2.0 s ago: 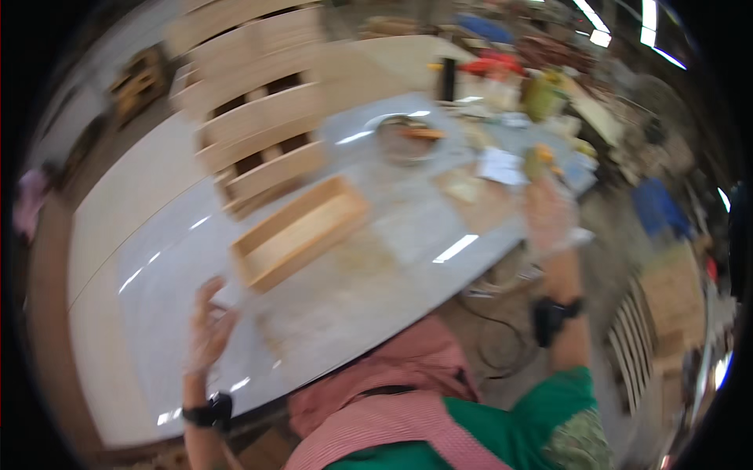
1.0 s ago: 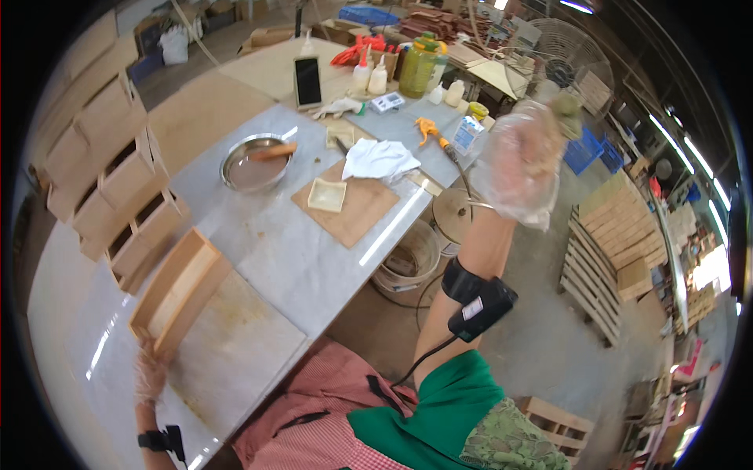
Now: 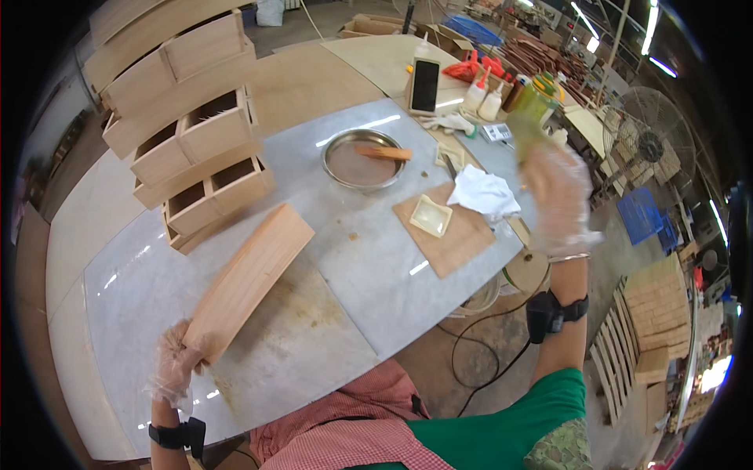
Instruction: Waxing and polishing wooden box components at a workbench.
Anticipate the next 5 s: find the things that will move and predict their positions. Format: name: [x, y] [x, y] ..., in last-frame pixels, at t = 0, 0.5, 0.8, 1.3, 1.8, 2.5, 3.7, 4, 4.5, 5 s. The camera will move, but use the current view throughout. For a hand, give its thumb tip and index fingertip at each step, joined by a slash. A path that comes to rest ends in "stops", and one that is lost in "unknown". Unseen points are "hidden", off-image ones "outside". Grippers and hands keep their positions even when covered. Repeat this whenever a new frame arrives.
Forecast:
long open wooden box: [249, 282] [246, 301] [245, 302] [248, 305] [263, 302] [270, 302] [268, 300] [271, 294] [271, 289] [274, 296]
green wadded waxing cloth: [526, 129] [370, 165] [368, 168] [395, 156] [257, 316] [278, 240] [298, 218] [235, 394] [223, 383] [240, 343]
left hand: [208, 342]/[203, 334] [206, 362]/[204, 354] [234, 392]/[202, 347] [245, 378]/[218, 346] [261, 375]/[233, 346] [267, 370]/[236, 343] [263, 366]/[236, 342] [266, 374]/[233, 343] [266, 371]/[232, 341] [265, 368]/[230, 340]
right hand: [540, 159]/[534, 150] [370, 164]/[379, 159] [361, 168]/[372, 166] [400, 163]/[394, 165] [268, 312]/[260, 295] [290, 267]/[282, 257] [301, 231]/[310, 224] [250, 401]/[232, 397] [240, 382]/[217, 378] [254, 349]/[232, 339]

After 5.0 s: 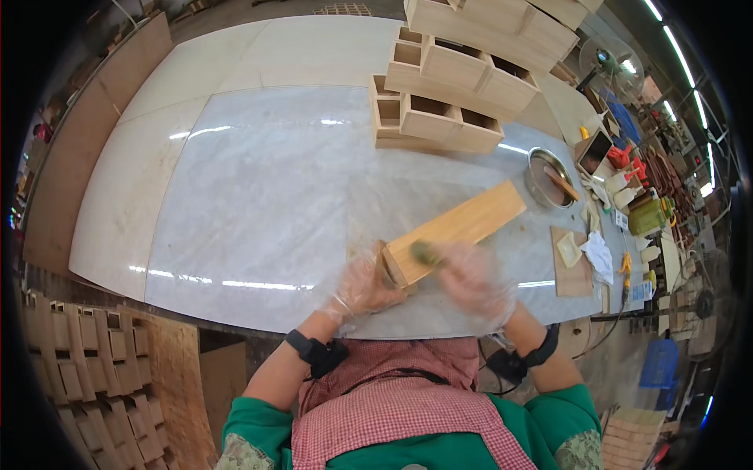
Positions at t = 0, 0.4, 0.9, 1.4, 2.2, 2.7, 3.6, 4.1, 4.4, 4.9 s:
long open wooden box: [453, 234] [449, 233] [445, 232] [435, 230] [490, 197] [491, 184] [492, 188] [486, 197] [484, 197] [480, 197]
green wadded waxing cloth: [424, 253] [415, 258] [503, 201] [516, 204] [658, 188] [484, 193] [477, 207] [528, 158] [544, 176] [540, 191]
left hand: [407, 288]/[386, 246] [402, 289]/[378, 250] [407, 290]/[386, 249] [398, 286]/[375, 250] [479, 237]/[460, 145] [487, 248]/[461, 170] [480, 259]/[481, 185] [474, 252]/[467, 181] [475, 253]/[459, 179] [468, 253]/[456, 180]
right hand: [442, 264]/[432, 244] [438, 274]/[431, 251] [498, 219]/[507, 201] [517, 210]/[518, 206] [664, 205]/[653, 181] [511, 209]/[496, 187] [517, 235]/[508, 213] [536, 177]/[536, 166] [557, 195]/[554, 183] [547, 209]/[548, 189]

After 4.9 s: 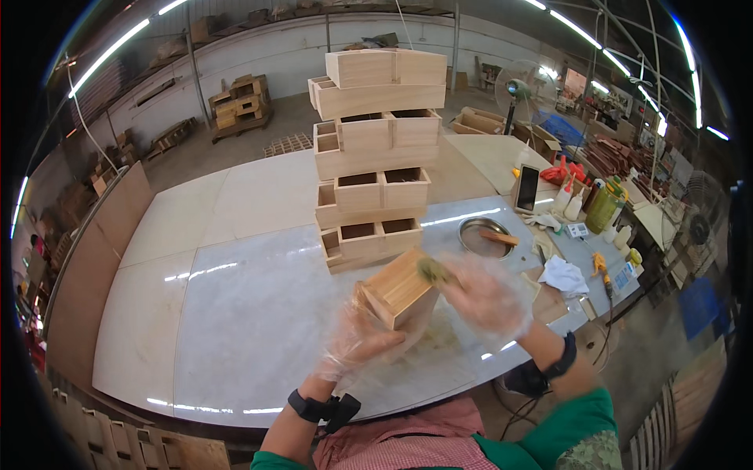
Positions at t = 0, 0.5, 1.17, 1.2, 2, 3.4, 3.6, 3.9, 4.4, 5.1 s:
long open wooden box: [400, 291] [415, 310] [387, 326] [386, 326] [390, 330] [408, 325] stops
green wadded waxing cloth: [432, 271] [467, 279] [400, 302] [380, 315] [433, 284] [419, 299] [356, 338] [395, 307] [340, 341] [473, 284]
left hand: [403, 335]/[380, 285] [431, 320]/[411, 288] [363, 374]/[338, 338] [366, 371]/[339, 340] [365, 371]/[335, 344] [386, 369]/[361, 347] [382, 373]/[361, 352] [384, 369]/[364, 351] [387, 369]/[372, 347] [386, 372]/[362, 348]
right hand: [442, 282]/[439, 266] [479, 291]/[474, 276] [401, 321]/[400, 313] [387, 332]/[386, 323] [441, 295]/[444, 295] [422, 317]/[422, 313] [371, 356]/[371, 350] [402, 317]/[401, 309] [353, 352]/[344, 341] [478, 285]/[481, 280]

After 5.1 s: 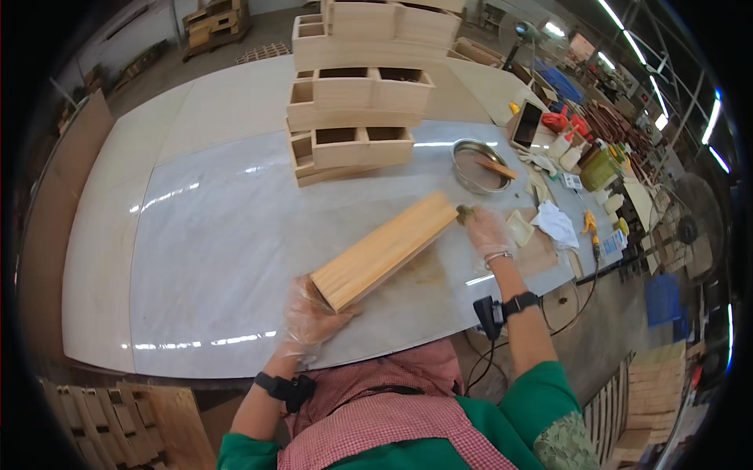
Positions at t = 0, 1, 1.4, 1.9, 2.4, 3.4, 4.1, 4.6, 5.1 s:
long open wooden box: [385, 253] [382, 209] [376, 194] [358, 196] [340, 209] [350, 194] [347, 197] stops
green wadded waxing cloth: [464, 214] [423, 186] [372, 198] [305, 208] [315, 162] [358, 126] [375, 157] [389, 167] [361, 132]
left hand: [361, 309]/[333, 278] [394, 257]/[354, 156] [387, 246]/[357, 194] [383, 259]/[350, 205] [376, 250]/[342, 197] [368, 246]/[330, 190] [362, 247]/[323, 192] stops
right hand: [470, 216]/[472, 211] [458, 199]/[451, 159] [402, 213]/[389, 180] [341, 216]/[322, 193] [334, 188]/[324, 172] [370, 133]/[374, 130] [381, 169]/[379, 164] [391, 211]/[392, 199] [370, 151]/[369, 141]

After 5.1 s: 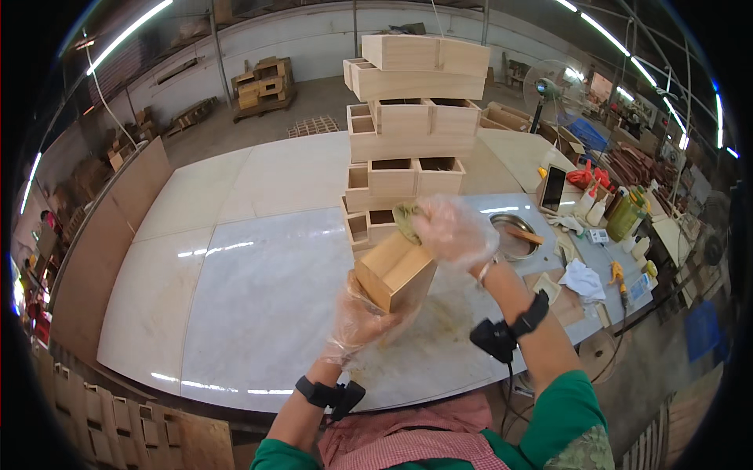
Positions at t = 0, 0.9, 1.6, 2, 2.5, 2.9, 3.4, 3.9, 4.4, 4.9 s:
long open wooden box: [395, 271] [400, 308] [413, 340] [418, 343] [424, 318] stops
green wadded waxing cloth: [406, 220] [502, 251] [511, 249] [513, 245] [472, 279] [430, 287] [399, 322] [378, 328] [467, 295] [478, 293]
left hand: [407, 312]/[377, 265] [360, 296]/[361, 284] [354, 367]/[345, 315] [383, 367]/[383, 310] [393, 378]/[358, 321] [397, 373]/[367, 326] [401, 369]/[376, 325] stops
right hand: [413, 235]/[412, 226] [499, 259]/[500, 255] [509, 246]/[515, 249] [515, 247]/[518, 248] [477, 288]/[472, 281] [432, 306]/[435, 297] [415, 336]/[414, 328] [383, 341]/[379, 333] [464, 322]/[462, 312] [473, 318]/[474, 311]

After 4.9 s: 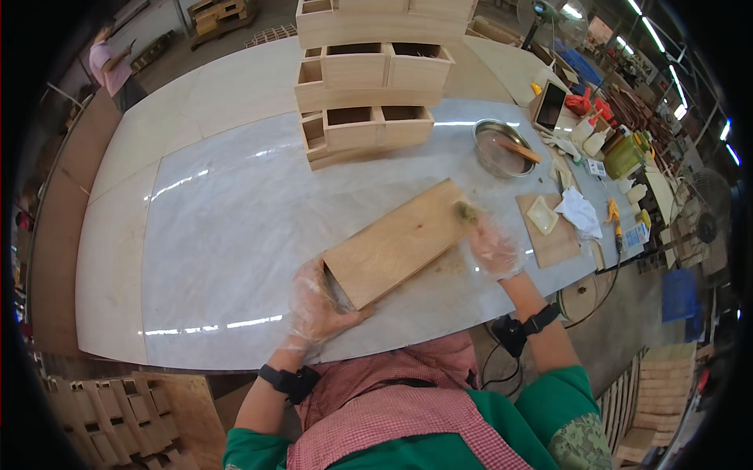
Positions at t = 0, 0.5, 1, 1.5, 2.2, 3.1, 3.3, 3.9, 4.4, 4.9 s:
long open wooden box: [398, 244] [398, 243] [389, 249] [405, 244] [397, 243] [102, 313] hidden hidden hidden hidden
green wadded waxing cloth: [465, 211] [458, 188] [433, 179] [358, 276] hidden [387, 205] [381, 209] [361, 222] [344, 233] [586, 248]
left hand: [369, 304]/[343, 256] [373, 302]/[344, 258] [362, 304]/[336, 259] [368, 303]/[341, 256] [351, 280]/[335, 243] [113, 396]/[99, 380] unknown
right hand: [459, 242]/[459, 233] [464, 211]/[462, 195] [436, 191]/[443, 187] [384, 287]/[378, 274] [440, 218]/[435, 212] [374, 219]/[362, 212] [354, 224]/[341, 218] [317, 236]/[307, 228] [354, 247]/[346, 239] [575, 259]/[572, 249]

